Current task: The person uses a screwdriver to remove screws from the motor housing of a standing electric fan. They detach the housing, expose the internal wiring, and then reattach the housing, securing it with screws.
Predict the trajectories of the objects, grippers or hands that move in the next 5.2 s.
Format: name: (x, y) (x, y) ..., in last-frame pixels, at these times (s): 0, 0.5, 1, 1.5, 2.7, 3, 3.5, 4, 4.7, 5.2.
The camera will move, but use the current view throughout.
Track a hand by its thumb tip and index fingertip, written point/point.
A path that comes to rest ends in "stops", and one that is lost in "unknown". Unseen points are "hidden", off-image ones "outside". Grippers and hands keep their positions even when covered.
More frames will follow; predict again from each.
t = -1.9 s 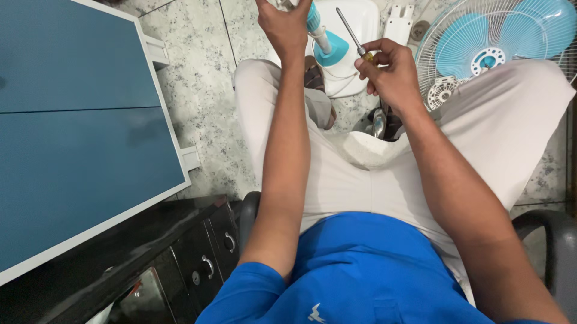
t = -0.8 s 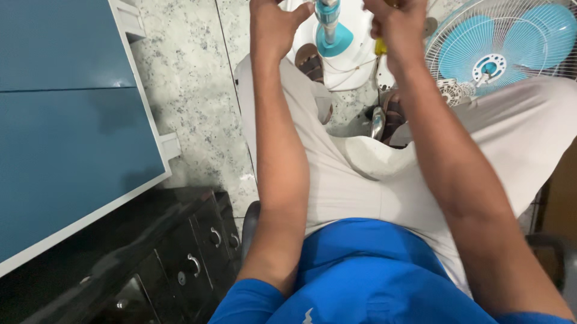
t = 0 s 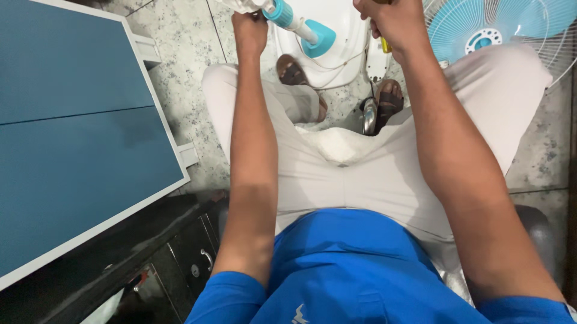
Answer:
yellow-handled screwdriver: (385, 22) (375, 10) (373, 15) (376, 20) (302, 35) (344, 17) (350, 17) (360, 17) (347, 17) (346, 14)
thin white power cord: (317, 61) (297, 54) (301, 49) (282, 58) (276, 29) (194, 89) (135, 92) (241, 37) (274, 54) (253, 53)
left hand: (261, 14)/(259, 7) (271, 31)/(280, 39) (281, 36)/(287, 37) (265, 34)/(280, 46) (320, 26)/(317, 22) (206, 100)/(228, 95) (105, 67)/(116, 70) outside outside outside
right hand: (357, 4)/(364, 8) (351, 11)/(357, 4) (353, 18)/(357, 13) (351, 20)/(355, 15) (282, 42)/(281, 38) (314, 25)/(324, 21) (329, 20)/(331, 12) (338, 24)/(339, 19) (325, 30)/(329, 19) (322, 20)/(323, 10)

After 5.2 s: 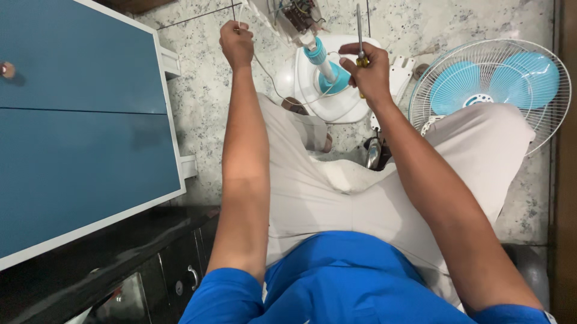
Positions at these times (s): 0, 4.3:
white and teal pedestal fan stand: (316, 51) (310, 40)
thin white power cord: (269, 77) (171, 90)
left hand: (243, 24)/(247, 26) (308, 10)/(279, 1)
right hand: (339, 59)/(341, 50) outside

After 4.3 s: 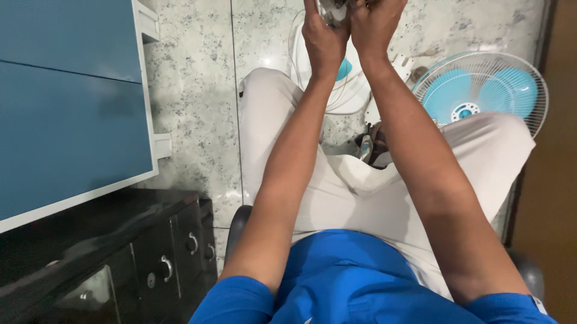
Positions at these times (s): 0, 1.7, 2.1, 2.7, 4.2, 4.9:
yellow-handled screwdriver: hidden (380, 5) (380, 8) (379, 13) (368, 30) hidden

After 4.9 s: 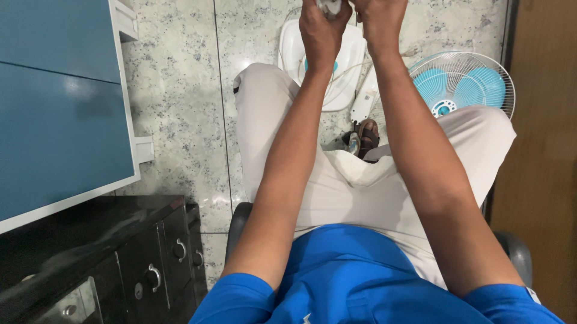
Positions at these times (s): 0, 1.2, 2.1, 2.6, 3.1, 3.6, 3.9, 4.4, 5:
yellow-handled screwdriver: hidden (429, 64) (424, 65) (418, 63) (413, 67) (376, 73) stops
white and teal pedestal fan stand: (328, 27) (330, 29) (338, 31) (343, 30) (339, 25) stops
left hand: outside (352, 1)/outside outside/(317, 2) outside outside (339, 42)/(339, 33) (350, 43)/(354, 32) (353, 38)/(357, 35) (319, 24)/(322, 36)
right hand: outside/(360, 2) (407, 55)/(408, 56) (404, 59)/(405, 60) (398, 61)/(399, 57) (393, 70)/(397, 60) (375, 85)/(377, 63) (379, 84)/(373, 69) (384, 79)/(376, 66) (381, 79)/(375, 66)

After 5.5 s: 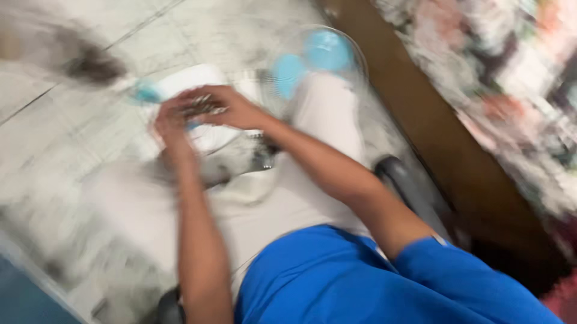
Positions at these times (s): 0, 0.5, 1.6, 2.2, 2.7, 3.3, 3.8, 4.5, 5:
yellow-handled screwdriver: (200, 106) (217, 128) (222, 124) (224, 128) (215, 121) (147, 155) (148, 154) (152, 154) (153, 152)
white and teal pedestal fan stand: (146, 92) (146, 92) (146, 92) (146, 92) (146, 92) (146, 92) (146, 92) (185, 134) (188, 134)
white plastic housing cover: (251, 94) (251, 94) (251, 94) (256, 73) (232, 57) (210, 85) (159, 95) (157, 83) (162, 85)
left hand: (170, 104)/(182, 101) (210, 94)/(211, 98) (237, 114)/(236, 117) (240, 122)/(239, 125) (228, 107)/(228, 111) (132, 135)/(143, 140) (129, 137)/(140, 139) (133, 136)/(144, 140) (137, 133)/(145, 129)

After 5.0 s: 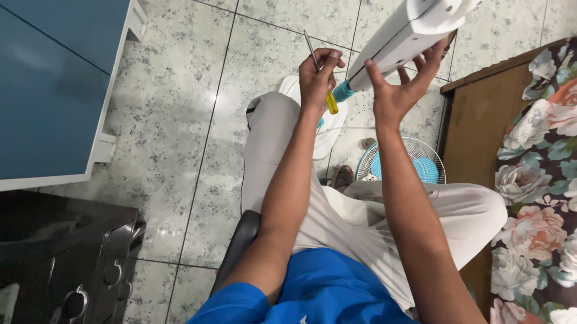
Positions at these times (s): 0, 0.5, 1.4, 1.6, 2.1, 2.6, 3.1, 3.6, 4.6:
yellow-handled screwdriver: (321, 76) (322, 75) (337, 75) (342, 74) (336, 73) (334, 80) (377, 116) (523, 7) outside
white and teal pedestal fan stand: (343, 91) (345, 90) (350, 85) (350, 81) (341, 88) (340, 88) (345, 90) (349, 95) (344, 94)
white plastic housing cover: (406, 47) (407, 46) (393, 54) (387, 60) (368, 75) (378, 56) (398, 51) (416, 39) (440, 33)
left hand: (335, 53)/(338, 57) (337, 53)/(341, 56) (355, 68)/(358, 49) (369, 75)/(358, 50) (365, 70)/(350, 59) (366, 74)/(344, 51) (379, 73)/(338, 25) (393, 52)/(384, 7) (404, 48)/(397, 3)
right hand: (365, 65)/(438, 42) (366, 62)/(441, 39) (371, 65)/(441, 43) (373, 65)/(440, 45) (388, 87)/(399, 79) (339, 113)/(341, 96) (394, 134)/(387, 128) (446, 51)/(486, 33) (476, 13)/(489, 9)

